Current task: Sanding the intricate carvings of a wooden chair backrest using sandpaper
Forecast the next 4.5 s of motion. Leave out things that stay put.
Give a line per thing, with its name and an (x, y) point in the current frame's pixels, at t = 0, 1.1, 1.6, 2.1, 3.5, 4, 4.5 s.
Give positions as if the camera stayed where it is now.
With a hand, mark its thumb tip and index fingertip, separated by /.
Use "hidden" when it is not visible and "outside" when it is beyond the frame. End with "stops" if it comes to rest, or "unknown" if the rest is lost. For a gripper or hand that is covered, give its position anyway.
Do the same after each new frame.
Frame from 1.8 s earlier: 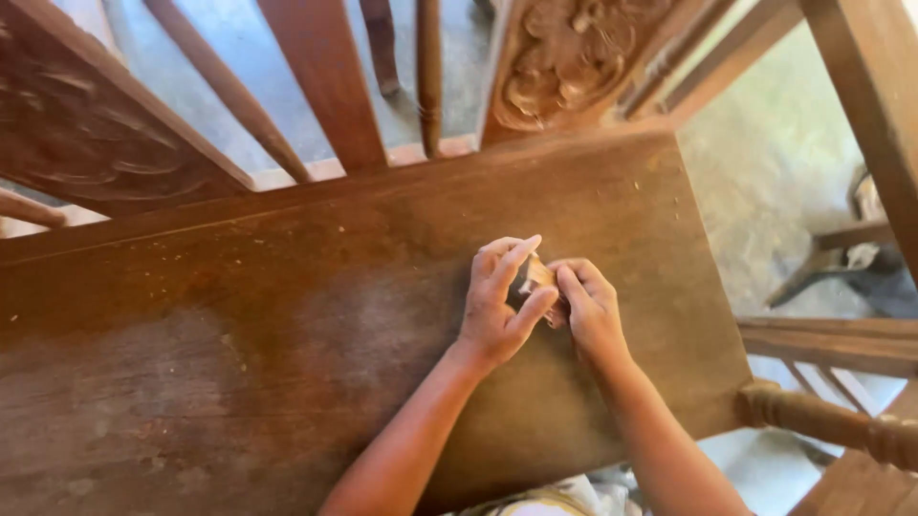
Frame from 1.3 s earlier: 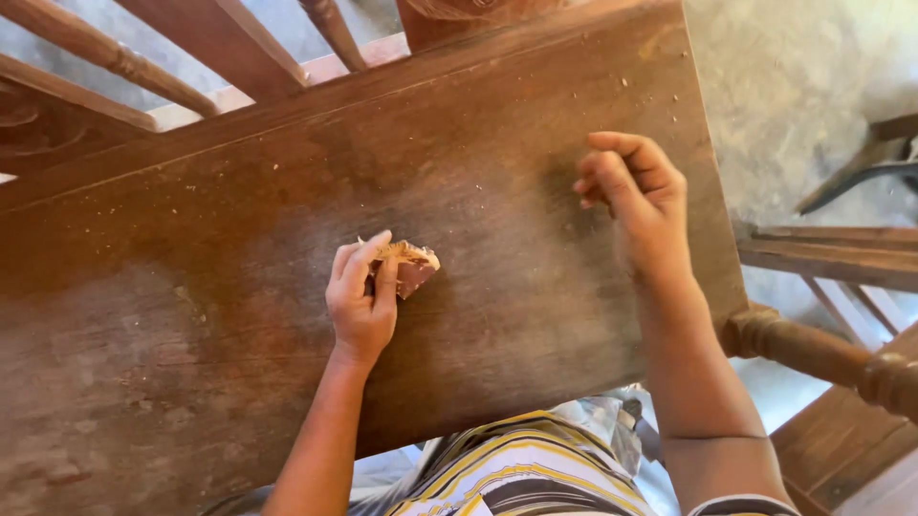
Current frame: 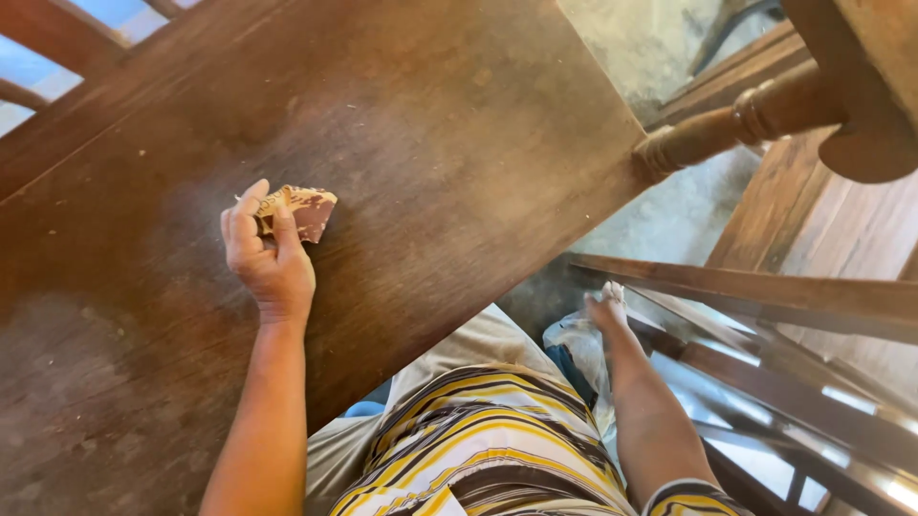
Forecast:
worn orange and maroon sandpaper: (298, 214) (257, 233) stops
folded dark brown sandpaper: hidden (454, 244) (450, 128) outside outside outside outside
left hand: (283, 212)/(269, 190) (438, 266)/(437, 262) (428, 126)/(424, 117) (452, 141)/(442, 107) (448, 147)/(439, 113) stops
right hand: (583, 294)/(606, 281) (484, 269)/(489, 203) (478, 120)/(483, 105) outside outside outside outside

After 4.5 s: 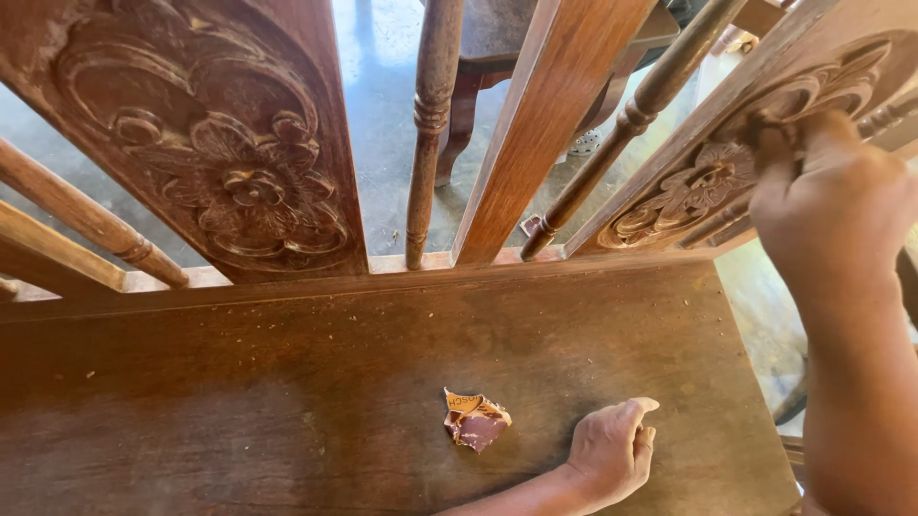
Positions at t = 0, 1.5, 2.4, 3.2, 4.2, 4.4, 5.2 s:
folded dark brown sandpaper: (767, 129) (830, 140) (807, 148) (812, 141) (818, 140) (810, 126) (774, 154)
right hand: (779, 136)/(795, 142) (838, 139)/(830, 140) (813, 133)/(812, 138) (815, 118)/(828, 136) (827, 127)/(825, 125) (805, 112)/(814, 118) (790, 130)/(778, 129)

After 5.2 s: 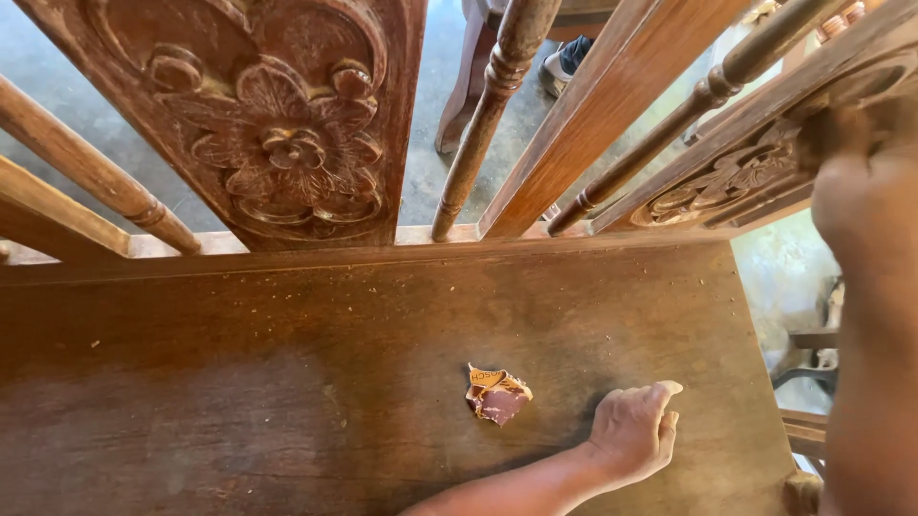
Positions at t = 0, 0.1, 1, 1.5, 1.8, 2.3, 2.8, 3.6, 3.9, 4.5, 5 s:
folded dark brown sandpaper: (829, 135) (852, 120) (829, 121) (867, 114) (862, 111) (810, 127) (789, 157) (834, 123) (875, 98) (847, 119) (873, 112)
right hand: (852, 110)/(836, 109) (883, 105)/(854, 101) (830, 108)/(828, 106) (875, 97)/(877, 92) (853, 89)/(844, 111) (810, 106)/(819, 141) (803, 156)/(812, 149) (845, 99)/(840, 117) (900, 69)/(896, 76) (854, 93)/(884, 102) (873, 95)/(896, 88)

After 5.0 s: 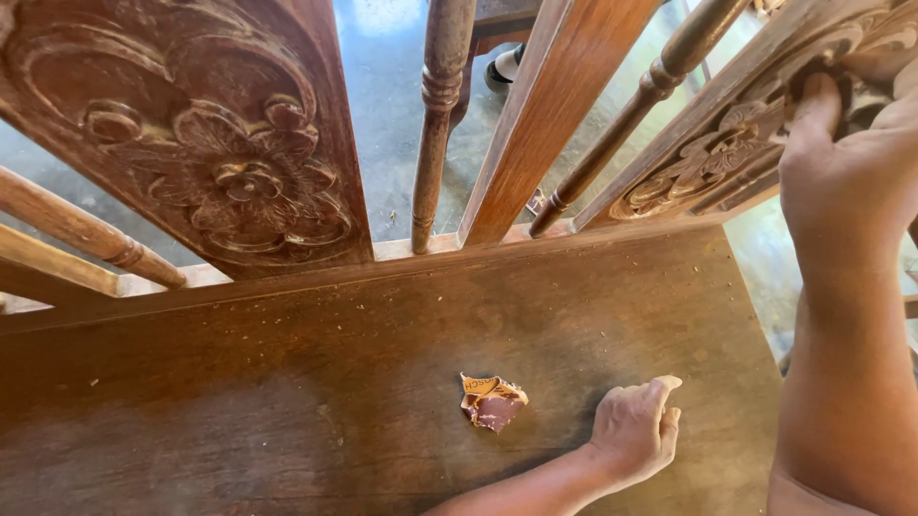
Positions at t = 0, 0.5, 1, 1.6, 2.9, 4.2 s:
folded dark brown sandpaper: (829, 89) (824, 92) (819, 86) (808, 94) (834, 94) (861, 127)
right hand: (828, 72)/(848, 64) (838, 68)/(848, 51) (821, 77)/(832, 57) (801, 76)/(829, 67) (843, 124)/(830, 132) (842, 166)/(846, 127)

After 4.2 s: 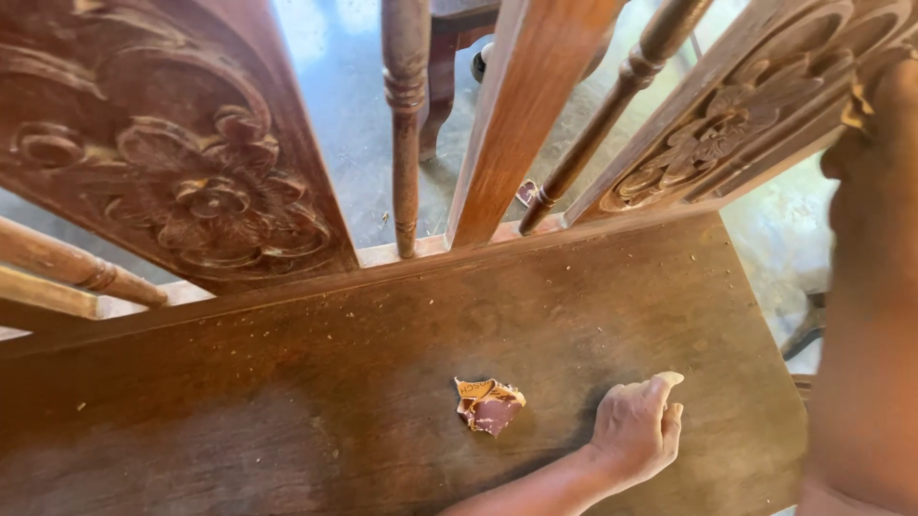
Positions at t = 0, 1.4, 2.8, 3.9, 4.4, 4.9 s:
folded dark brown sandpaper: (868, 95) (755, 71) (834, 79) (845, 122) (838, 89) (830, 53)
right hand: (849, 137)/(851, 95) (757, 111)/(737, 111) (830, 70)/(864, 82) (862, 108)/(869, 115) unknown

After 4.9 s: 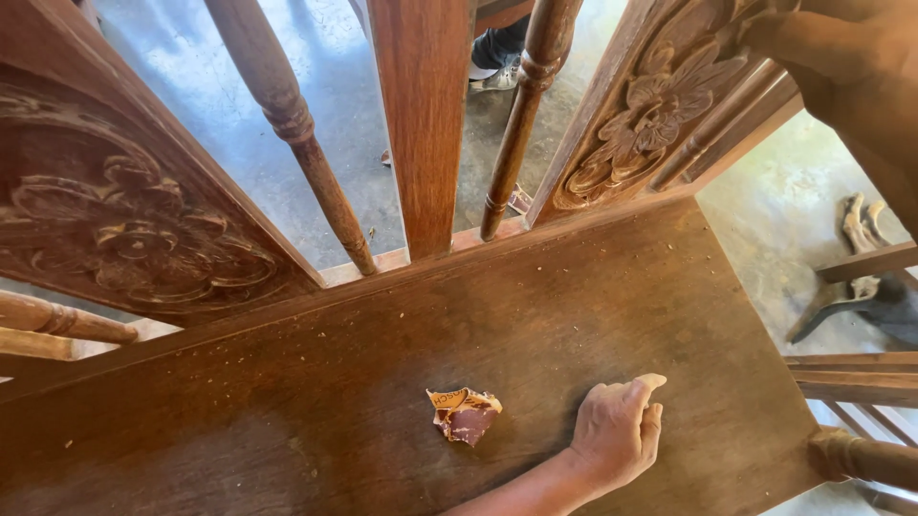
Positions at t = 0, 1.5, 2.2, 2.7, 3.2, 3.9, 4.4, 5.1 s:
folded dark brown sandpaper: (749, 29) (763, 70) (759, 76) (782, 54) (783, 55) (763, 71) (749, 76) hidden
right hand: (745, 43)/(741, 57) (778, 48)/(801, 46) (687, 78)/(755, 45) (773, 37)/(759, 50) (772, 33)/(762, 64) (750, 34)/(753, 56) (757, 32)/(750, 51) (784, 31)/(783, 22)

